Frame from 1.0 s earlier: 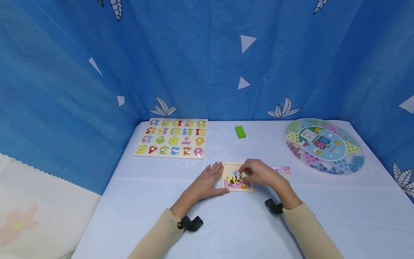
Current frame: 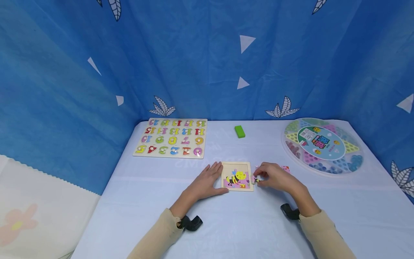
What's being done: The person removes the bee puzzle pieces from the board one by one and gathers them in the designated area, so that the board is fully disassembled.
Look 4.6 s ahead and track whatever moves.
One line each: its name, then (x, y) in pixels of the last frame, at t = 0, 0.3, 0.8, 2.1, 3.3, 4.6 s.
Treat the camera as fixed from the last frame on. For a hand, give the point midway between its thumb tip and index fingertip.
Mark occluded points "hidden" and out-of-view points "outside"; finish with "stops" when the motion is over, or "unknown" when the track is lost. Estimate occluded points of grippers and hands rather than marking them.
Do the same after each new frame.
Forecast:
right hand: (256, 183) (260, 183) (262, 185) (261, 185) (238, 179) (235, 177)

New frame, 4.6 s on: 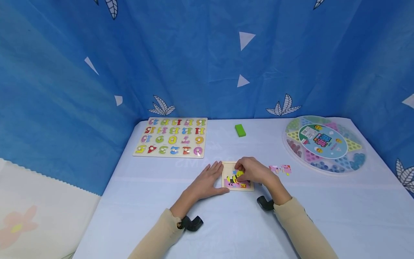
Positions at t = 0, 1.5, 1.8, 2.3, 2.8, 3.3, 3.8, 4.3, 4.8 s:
puzzle piece with bee's wing and stripes: (237, 176) (236, 174) (237, 175) (237, 174) (237, 174) (239, 174) (245, 176) (256, 178) (264, 179)
right hand: (236, 176) (235, 176) (236, 175) (236, 176) (236, 175) (238, 177) (245, 178) (255, 179) (264, 180)

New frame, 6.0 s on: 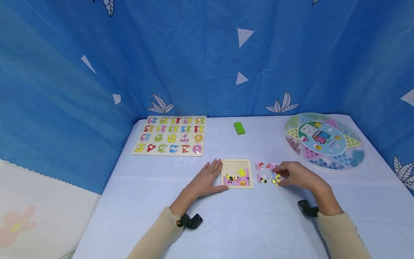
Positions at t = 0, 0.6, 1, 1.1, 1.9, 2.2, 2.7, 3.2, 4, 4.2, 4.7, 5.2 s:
right hand: (276, 181) (277, 181) (278, 182) (278, 182) (259, 177) (249, 174) (242, 174) (242, 175) (242, 176) (243, 177) (243, 175) (247, 176)

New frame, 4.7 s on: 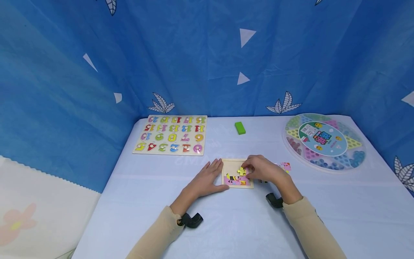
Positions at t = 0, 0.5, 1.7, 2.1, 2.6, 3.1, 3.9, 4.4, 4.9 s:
puzzle piece with yellow bee face: (243, 171) (246, 172) (270, 175) (280, 176) (289, 178) stops
right hand: (244, 175) (247, 176) (271, 179) (281, 180) (289, 182) (291, 182) (287, 180) (270, 177) (254, 174)

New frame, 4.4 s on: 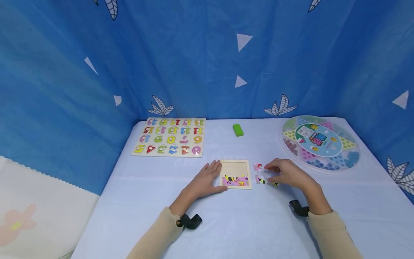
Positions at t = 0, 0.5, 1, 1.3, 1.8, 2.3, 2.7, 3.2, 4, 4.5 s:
right hand: (267, 177) (252, 175) (235, 175) (226, 176) (224, 181) (225, 182) (226, 182) (226, 181) (228, 182) (232, 181)

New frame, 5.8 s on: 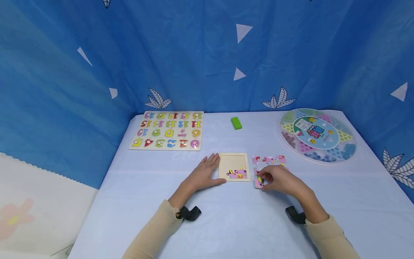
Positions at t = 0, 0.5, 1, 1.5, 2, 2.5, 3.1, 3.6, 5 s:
right hand: (260, 186) (263, 188) (262, 187) (258, 184) (238, 176) (234, 177) stops

